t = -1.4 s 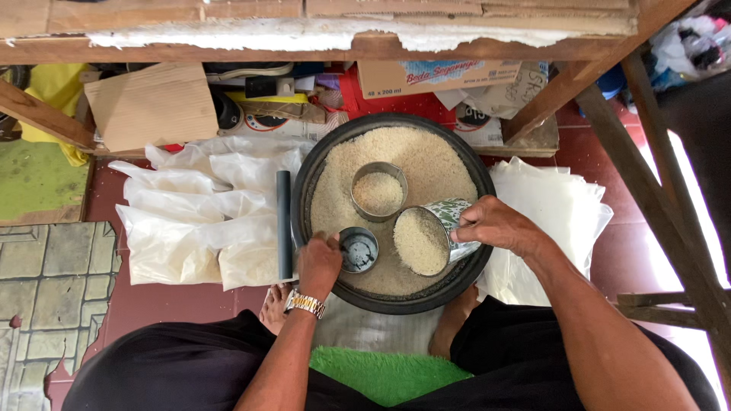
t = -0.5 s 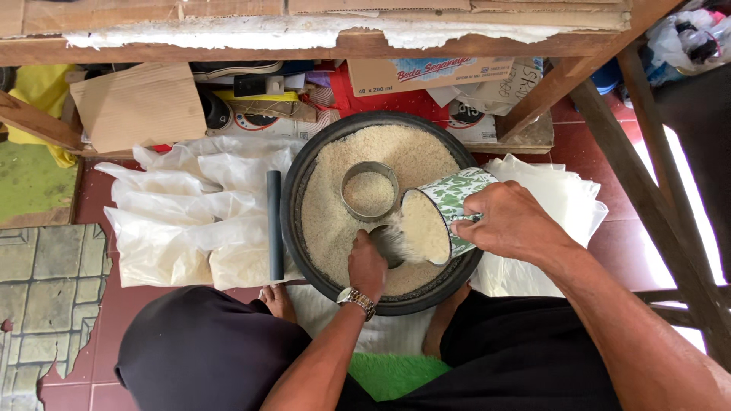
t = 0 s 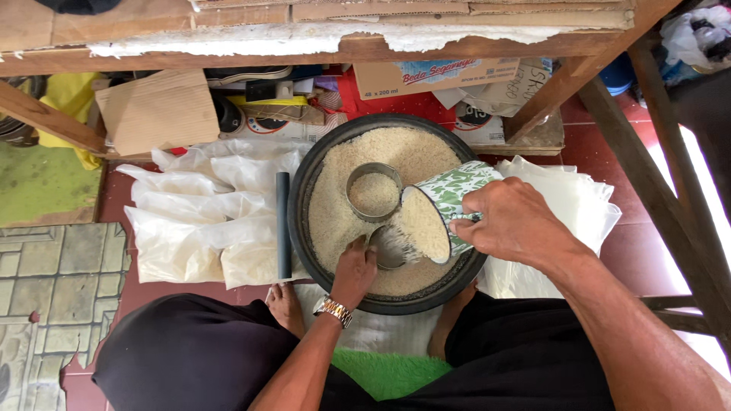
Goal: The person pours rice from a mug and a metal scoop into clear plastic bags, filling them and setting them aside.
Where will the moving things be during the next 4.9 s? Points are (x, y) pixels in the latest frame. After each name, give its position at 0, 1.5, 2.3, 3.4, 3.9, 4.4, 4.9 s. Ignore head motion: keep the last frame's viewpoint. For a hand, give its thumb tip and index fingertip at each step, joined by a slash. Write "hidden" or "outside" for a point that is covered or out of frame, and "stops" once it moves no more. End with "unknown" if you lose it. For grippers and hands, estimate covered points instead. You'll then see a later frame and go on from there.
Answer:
green and white patterned mug: (445, 209) (442, 199) (444, 195) (443, 195) (437, 196) (443, 192) (433, 195)
left hand: (370, 251)/(369, 243) (387, 331)/(376, 332) (392, 342)/(381, 342) (393, 340)/(382, 338) (396, 353)/(385, 347) stops
right hand: (460, 226)/(489, 233) (452, 227)/(476, 233) (451, 230)/(467, 229) (446, 236)/(461, 235) (439, 237)/(462, 241) (447, 237)/(464, 242) (443, 246)/(455, 252)

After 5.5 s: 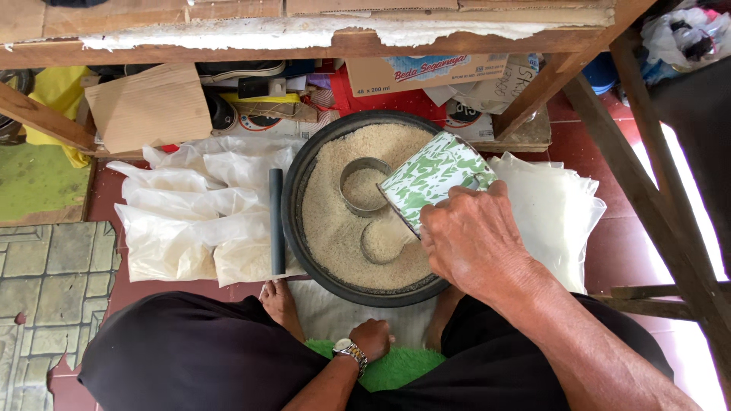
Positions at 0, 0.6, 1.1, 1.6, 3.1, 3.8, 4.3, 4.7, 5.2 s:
green and white patterned mug: (434, 179) (420, 188) (422, 186) (428, 186) (431, 167) (431, 176) stops
gray plastic pipe: (276, 221) (276, 221) (276, 221) (276, 221) (277, 213) (279, 166) (365, 248) (377, 268) (382, 252)
left hand: (393, 340)/(382, 339) (392, 340)/(381, 339) (393, 339)/(382, 337) (394, 338)/(382, 338) (289, 257)/(273, 254) (281, 226)/(277, 220) (355, 263)/(356, 254) (362, 268)/(353, 259) (361, 249)/(354, 246)
right hand: (452, 241)/(449, 250) (443, 252)/(432, 263) (444, 248)/(436, 257) (439, 230)/(447, 240) (450, 171)/(447, 179) (449, 202)/(455, 183) (396, 230)/(386, 210) (415, 286)/(410, 271) (422, 272)/(416, 259)

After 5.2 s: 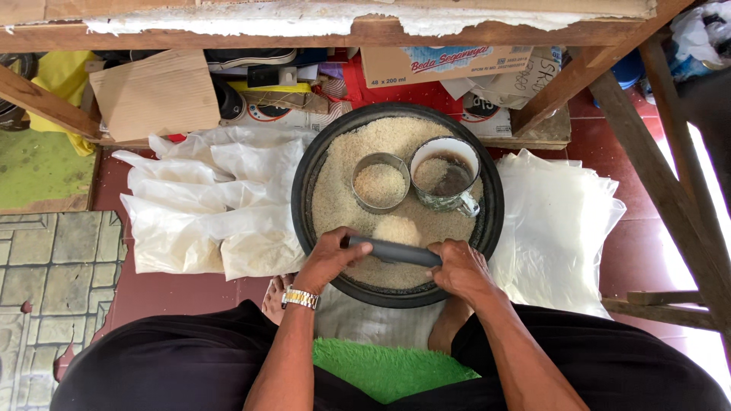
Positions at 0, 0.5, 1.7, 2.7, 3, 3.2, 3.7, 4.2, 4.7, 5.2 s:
dark gray measuring cup: (396, 234) (396, 234) (396, 234) (396, 234) (396, 234) (388, 234) (387, 237) (393, 238) (402, 230) (417, 222)
gray plastic pipe: (394, 251) (401, 241) (406, 219) (304, 218) (272, 215) (280, 211) stops
left hand: (371, 246)/(363, 242) (374, 220)/(373, 215) (365, 204)/(364, 216) (305, 188)/(305, 207) (280, 202)/(260, 198) (287, 213)/(270, 197) (283, 207)/(271, 202) (377, 215)/(386, 224) (383, 209)/(390, 215) (391, 202)/(405, 201)
right hand: (432, 270)/(426, 256) (432, 261)/(427, 245) (426, 237)/(423, 215) (383, 231)/(391, 232) (381, 241)/(423, 213) (371, 246)/(414, 213) (373, 256)/(404, 219) (380, 262)/(406, 215) (414, 239)/(403, 227) (424, 218)/(417, 209)

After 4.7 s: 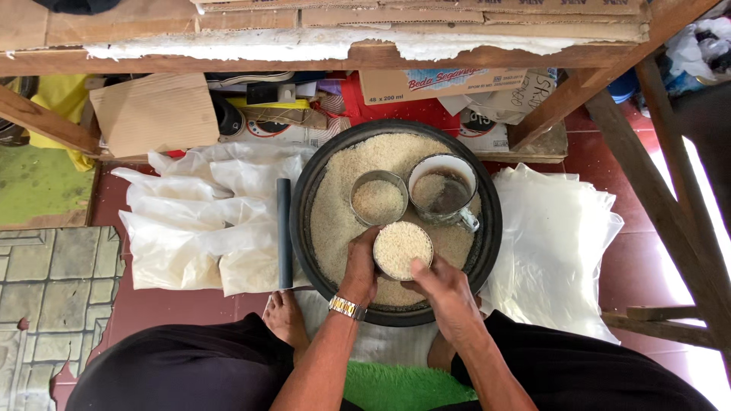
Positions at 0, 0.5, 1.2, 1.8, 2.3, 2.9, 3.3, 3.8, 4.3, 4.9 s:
dark gray measuring cup: (402, 251) (417, 244) (452, 173) (442, 157) (431, 154) (435, 148) (446, 140) (435, 132) (448, 122) (439, 122)
left hand: (383, 228)/(390, 234) (391, 221)/(405, 220) (348, 206)/(353, 217) (231, 142)/(237, 159) (278, 143)/(281, 160) (259, 151)/(264, 167) (251, 151)/(256, 167) (283, 140)/(286, 154) (273, 148)/(273, 161) (263, 149)/(263, 163)
right hand: (414, 263)/(404, 247) (424, 240)/(417, 230) (452, 168)/(472, 153) (443, 157)/(467, 134) (433, 147)/(454, 118) (435, 144)/(458, 112) (444, 141)/(467, 106) (427, 137)/(450, 105) (432, 137)/(458, 101) (423, 141)/(447, 103)

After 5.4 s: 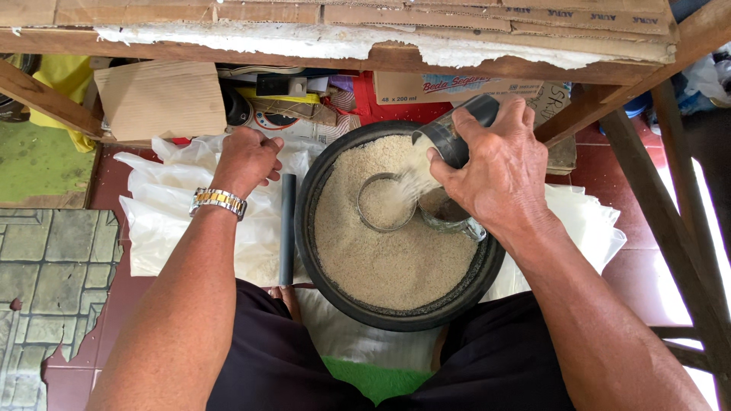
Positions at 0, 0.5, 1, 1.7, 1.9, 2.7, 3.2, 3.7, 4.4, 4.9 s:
dark gray measuring cup: (453, 132) (452, 131) (450, 127) (453, 121) (445, 123) (427, 140) (431, 135) (438, 132) (430, 133) (408, 264)
right hand: (432, 153)/(459, 116) (430, 150)/(460, 111) (424, 153)/(455, 112) (429, 149)/(457, 107) (422, 155)/(448, 112) (405, 167)/(429, 124) (410, 166)/(435, 117) (420, 180)/(442, 116) (402, 167)/(436, 115) (413, 258)/(425, 237)

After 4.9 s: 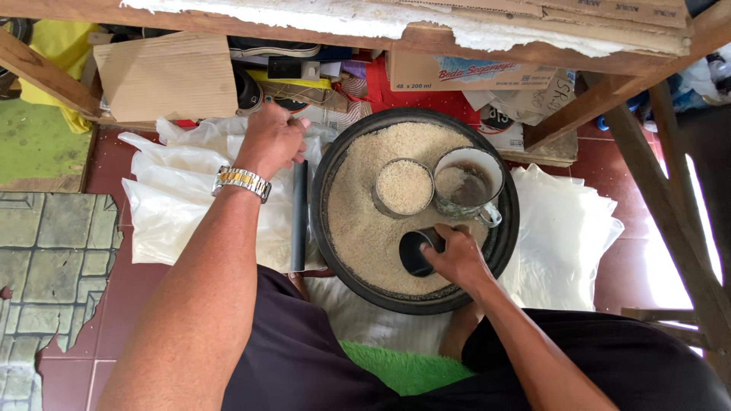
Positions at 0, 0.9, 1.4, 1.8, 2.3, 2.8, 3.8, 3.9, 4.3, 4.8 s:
dark gray measuring cup: (419, 251) (457, 245) stops
clear empty plastic bag: hidden hidden (562, 230) (545, 237) (639, 247) (495, 227) (330, 147) (334, 160) (323, 134) (326, 140)
left hand: (306, 123)/(304, 139) (310, 122)/(306, 138) (286, 122)/(281, 132) (274, 127)/(272, 147) (357, 146)/(343, 164) (437, 117)/(434, 144) (286, 97)/(291, 130) (304, 94)/(303, 125) (338, 91)/(333, 122) (358, 98)/(338, 116)
right hand: (426, 244)/(436, 225) (561, 215)/(568, 204) (671, 241)/(664, 236) (591, 285)/(586, 274) (680, 260)/(680, 274) (626, 302)/(587, 301) (380, 191)/(387, 158) (379, 174)/(378, 156) (372, 166)/(366, 152) (389, 161)/(373, 164)

